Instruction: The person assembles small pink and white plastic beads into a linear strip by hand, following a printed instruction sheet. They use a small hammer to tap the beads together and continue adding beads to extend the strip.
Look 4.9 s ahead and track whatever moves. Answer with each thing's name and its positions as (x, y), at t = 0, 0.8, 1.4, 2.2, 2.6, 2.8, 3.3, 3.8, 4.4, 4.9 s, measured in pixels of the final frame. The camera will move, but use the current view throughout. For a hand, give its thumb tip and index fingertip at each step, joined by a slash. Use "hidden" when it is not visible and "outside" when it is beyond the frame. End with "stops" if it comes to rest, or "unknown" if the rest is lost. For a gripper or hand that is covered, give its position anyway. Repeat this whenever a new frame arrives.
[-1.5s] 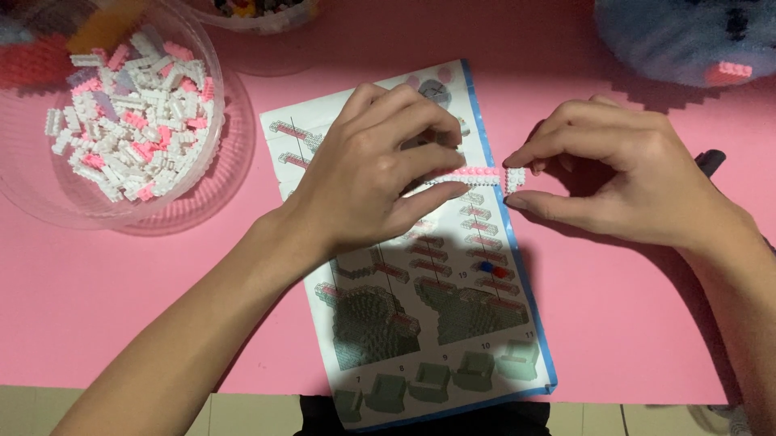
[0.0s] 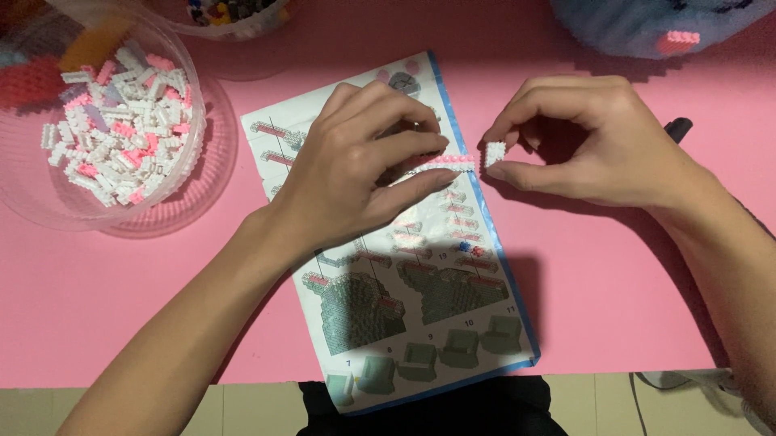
pink and white brick strip: (440, 163) (451, 169) (471, 168) (476, 172) (474, 170) (464, 171) (464, 171) (467, 170) stops
small white brick piece: (495, 154) (444, 145) (422, 190) (431, 180) (434, 176) (433, 180) (435, 184) stops
left hand: (458, 178)/(444, 150) (438, 134)/(447, 102) (430, 180)/(425, 178) (431, 192)/(434, 173) (433, 194)/(435, 157) (433, 193)/(438, 175) (433, 202)/(441, 179) (418, 186)/(444, 182) (435, 202)/(436, 172) (438, 197)/(439, 183)
right hand: (482, 172)/(490, 147) (434, 208)/(466, 141) (462, 183)/(457, 160) (455, 191)/(445, 163) (457, 181)/(447, 162) (446, 184)/(439, 162) (449, 180)/(444, 160) (452, 181)/(444, 157) (452, 182)/(444, 159) (456, 185)/(449, 163)

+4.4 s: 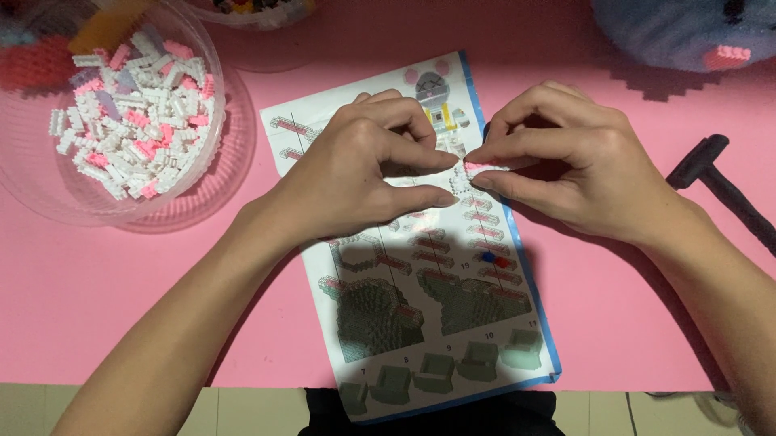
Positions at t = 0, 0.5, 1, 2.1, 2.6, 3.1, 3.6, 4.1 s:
pink and white brick strip: (491, 168) (495, 172) (495, 178) (491, 182) (491, 182) (486, 184) (482, 187) (478, 192)
small white brick piece: (460, 178) (460, 181) (460, 187) (456, 190) (458, 191) (458, 193) stops
left hand: (456, 201)/(459, 170) (458, 196)/(460, 181) (461, 200)/(455, 193) (451, 208)/(449, 208) (461, 208)/(444, 207) (462, 203)/(439, 209) (466, 207)/(426, 211) (459, 197)/(409, 217)
right hand: (474, 181)/(467, 157) (479, 184)/(472, 161) (476, 187)/(475, 165) (475, 191)/(470, 172) (473, 191)/(471, 170) (473, 193)/(470, 172) (471, 197)/(470, 176) (479, 198)/(470, 180)

